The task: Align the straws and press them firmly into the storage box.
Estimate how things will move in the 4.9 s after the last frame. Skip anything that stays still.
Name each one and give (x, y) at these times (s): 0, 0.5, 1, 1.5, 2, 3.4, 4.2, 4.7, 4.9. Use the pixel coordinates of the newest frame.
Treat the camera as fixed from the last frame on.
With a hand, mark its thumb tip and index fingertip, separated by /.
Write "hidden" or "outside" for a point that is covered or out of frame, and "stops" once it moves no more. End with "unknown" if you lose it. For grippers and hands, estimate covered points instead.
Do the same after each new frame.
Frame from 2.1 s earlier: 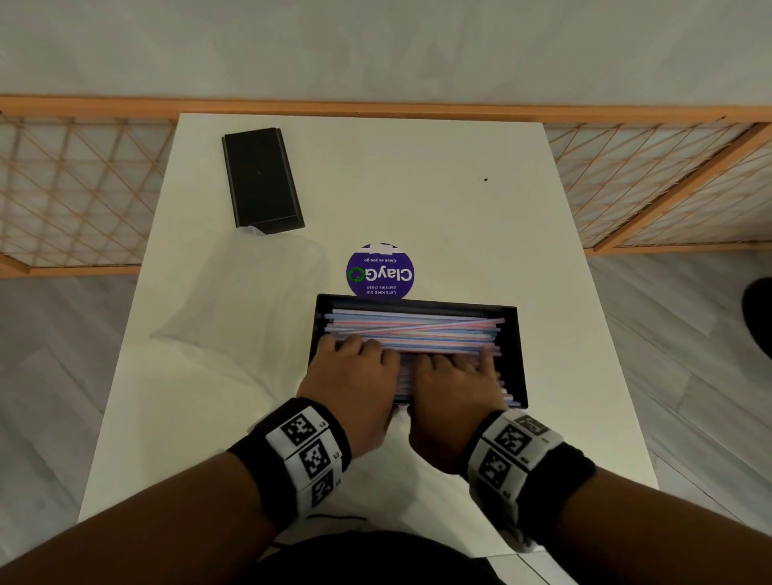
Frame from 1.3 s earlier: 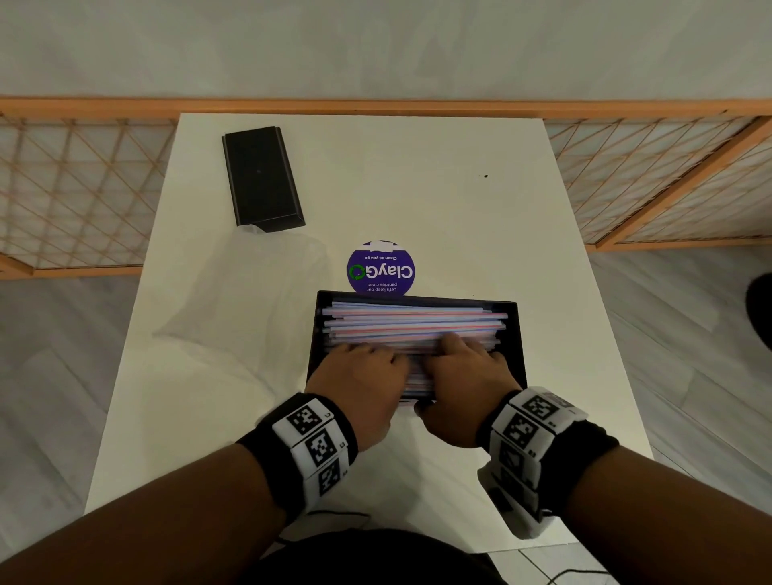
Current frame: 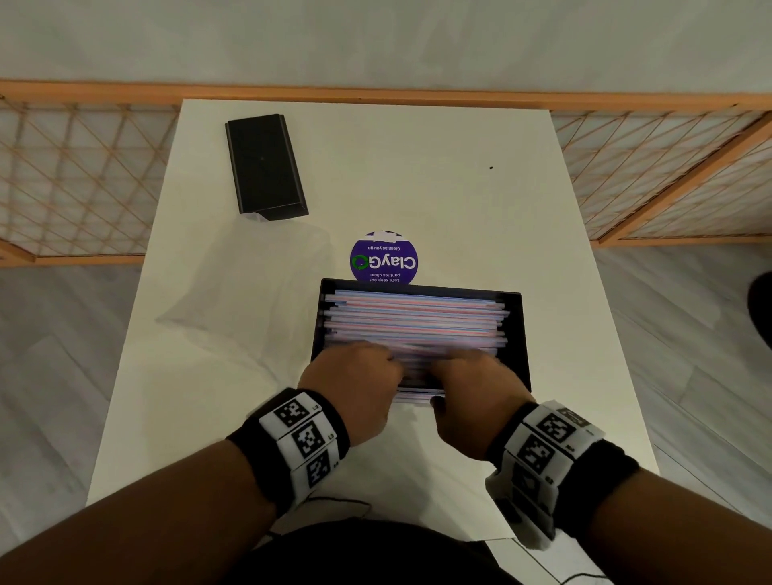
black storage box: (421, 337) (420, 328) (421, 308) (421, 306) (421, 307) (421, 306) (420, 305) (419, 306) (417, 298)
bunch of pink and blue straws: (415, 332) (416, 319) (419, 304) (418, 302) (417, 303) (418, 303) (414, 301) (418, 302) (416, 292)
few loose straws: (417, 397) (417, 397) (417, 397) (397, 370) (397, 374) (392, 366) hidden hidden hidden
left hand: (375, 406)/(380, 395) (390, 370)/(383, 359) (388, 280)/(393, 262) (385, 281)/(385, 281) (372, 261)/(386, 261) (383, 272)/(389, 261) (345, 243)/(359, 240) (333, 249)/(334, 261) (332, 235)/(334, 262)
right hand: (433, 396)/(427, 382) (434, 378)/(430, 369) (413, 401)/(419, 382) (427, 378)/(422, 372) (435, 381)/(430, 390) (423, 378)/(421, 378) (375, 378)/(397, 334) (509, 296)/(530, 286) (507, 295)/(509, 312)

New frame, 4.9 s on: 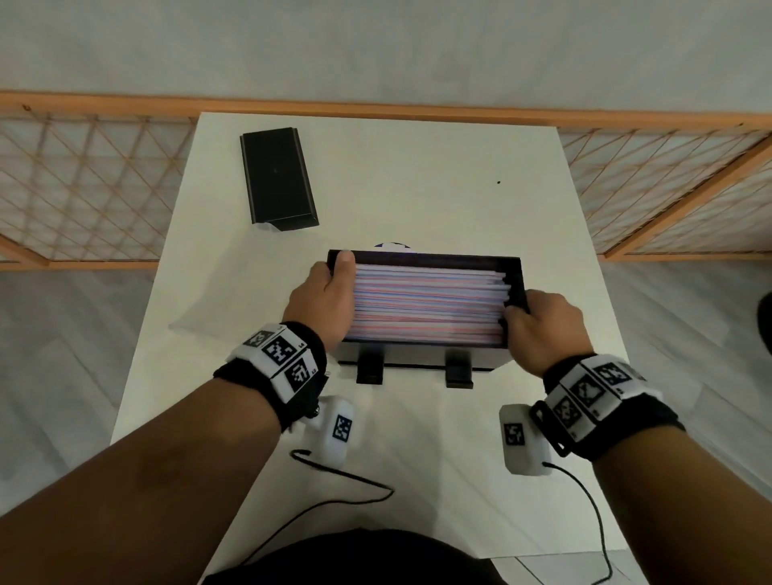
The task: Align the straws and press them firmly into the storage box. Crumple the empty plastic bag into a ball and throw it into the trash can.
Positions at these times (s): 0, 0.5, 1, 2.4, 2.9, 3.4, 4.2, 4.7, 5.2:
black storage box: (426, 310) (414, 241) (414, 286) stops
bunch of pink and blue straws: (425, 304) (409, 235) (410, 277) (409, 275) (405, 275) stops
left hand: (344, 246)/(344, 273) (308, 197)/(318, 227) (345, 227)/(319, 236) (400, 241)/(393, 285) (396, 239)/(392, 286) (381, 220)/(384, 257) (385, 224)/(388, 252) (396, 230)/(394, 275) (247, 227)/(219, 219)
right hand: (515, 308)/(517, 326) (513, 208)/(521, 229) (497, 270)/(508, 257) (417, 260)/(422, 274) (416, 256)/(418, 270) (424, 241)/(418, 252) (425, 241)/(419, 252) (415, 249)/(420, 265) (449, 179)/(455, 205)

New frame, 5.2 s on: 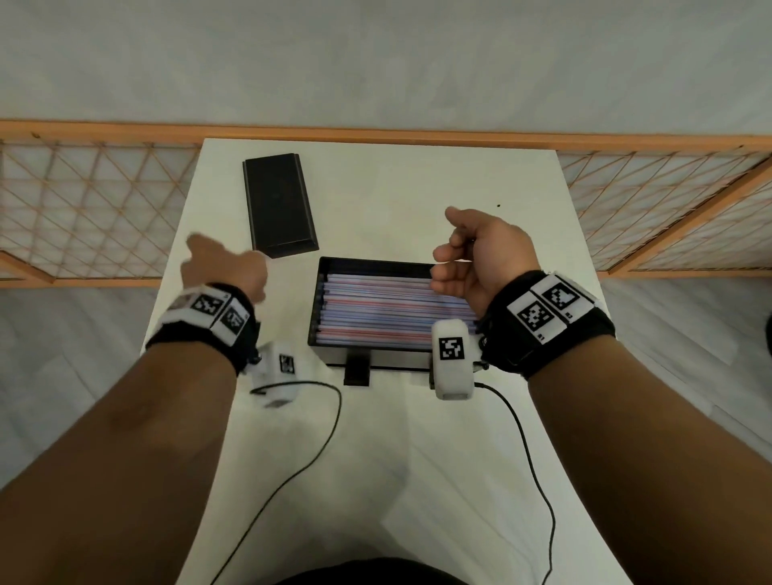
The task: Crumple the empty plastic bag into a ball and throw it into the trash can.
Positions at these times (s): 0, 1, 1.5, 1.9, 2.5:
translucent plastic bag: (263, 302) (395, 211) (442, 159) (222, 259) (52, 405)
left hand: (246, 258)/(218, 250) (364, 215)/(370, 237) (447, 290)/(450, 149) (341, 278)/(306, 259) (314, 338)/(301, 249)
right hand: (446, 215)/(452, 241) (371, 254)/(373, 241) (419, 195)/(409, 189) (260, 272)/(311, 212) (239, 346)/(262, 286)

